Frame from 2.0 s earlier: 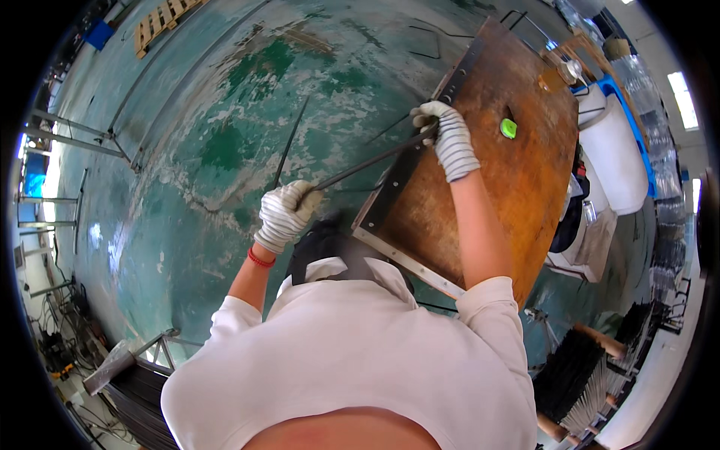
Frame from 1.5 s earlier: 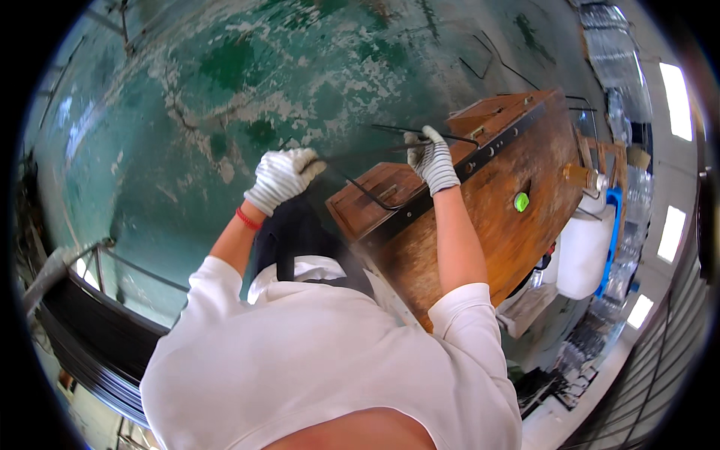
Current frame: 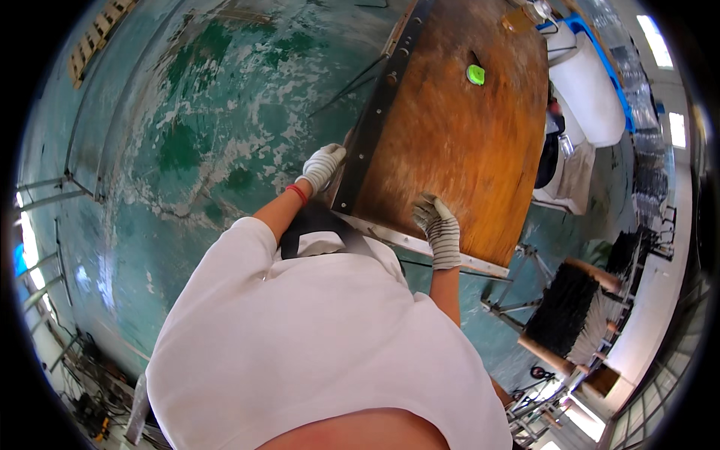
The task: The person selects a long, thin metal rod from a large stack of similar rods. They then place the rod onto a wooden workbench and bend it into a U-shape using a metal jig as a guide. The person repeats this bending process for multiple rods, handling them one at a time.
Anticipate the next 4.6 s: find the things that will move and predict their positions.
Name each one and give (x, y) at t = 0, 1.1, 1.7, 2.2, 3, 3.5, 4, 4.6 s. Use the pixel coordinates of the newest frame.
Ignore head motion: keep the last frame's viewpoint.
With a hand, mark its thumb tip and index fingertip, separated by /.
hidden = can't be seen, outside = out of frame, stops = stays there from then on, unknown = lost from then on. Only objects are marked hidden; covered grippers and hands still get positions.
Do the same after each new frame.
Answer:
U-shaped dark metal rod: (358, 121) (376, 134) stops
U-shaped dark metal rod: hidden (476, 278) (531, 341) (601, 311) (445, 255) (421, 224) (408, 224) (400, 223)
left hand: (344, 150)/(342, 149) (404, 224)/(404, 222) (408, 241)/(404, 236) (470, 242)/(470, 250) (462, 123)/(465, 126) (390, 139)/(393, 130) (370, 164)/(371, 157) (361, 203)/(366, 204)
right hand: (438, 200)/(426, 195) (463, 266)/(457, 261) (507, 354)/(501, 346) (540, 367)/(537, 359) (485, 317)/(488, 315) (475, 254)/(480, 250) (448, 238)/(450, 235) (427, 230)/(429, 225)

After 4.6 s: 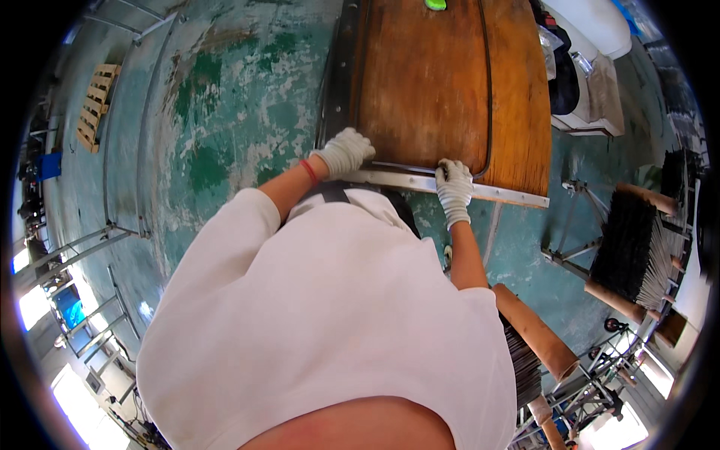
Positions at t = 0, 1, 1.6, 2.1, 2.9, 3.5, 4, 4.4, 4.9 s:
left hand: (359, 157)/(366, 157) (352, 106)/(366, 96) (360, 75)/(370, 62) (354, 76)/(364, 64) (365, 161)/(375, 159) (367, 165)/(372, 163) (373, 173)/(380, 168) (377, 171)/(387, 169) (374, 174)/(382, 173)
right hand: (440, 169)/(442, 164) (470, 167)/(483, 157) (482, 174)/(489, 162) (482, 168)/(487, 160) (464, 186)/(459, 169) (464, 184)/(457, 173) (446, 174)/(443, 170) (422, 184)/(416, 178) (417, 189)/(412, 183)

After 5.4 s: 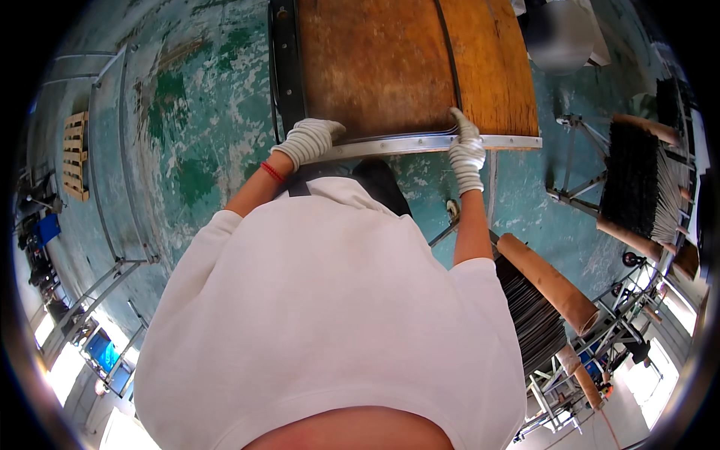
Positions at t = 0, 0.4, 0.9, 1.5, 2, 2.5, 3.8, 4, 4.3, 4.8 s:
left hand: (327, 135)/(341, 129) (320, 136)/(331, 136) (321, 136)/(327, 134) (309, 134)/(326, 132) (308, 138)/(323, 132) (312, 140)/(328, 138) (326, 142)/(330, 139) (325, 143)/(333, 139) (326, 144)/(340, 127) (334, 149)/(344, 126)
right hand: (460, 138)/(453, 113) (462, 132)/(453, 122) (458, 137)/(447, 127) (460, 104)/(468, 105) (460, 106)/(465, 107) (460, 104)/(467, 105) (459, 107)/(467, 109) (461, 109)/(464, 106) (439, 135)/(427, 119) (435, 138)/(421, 123)

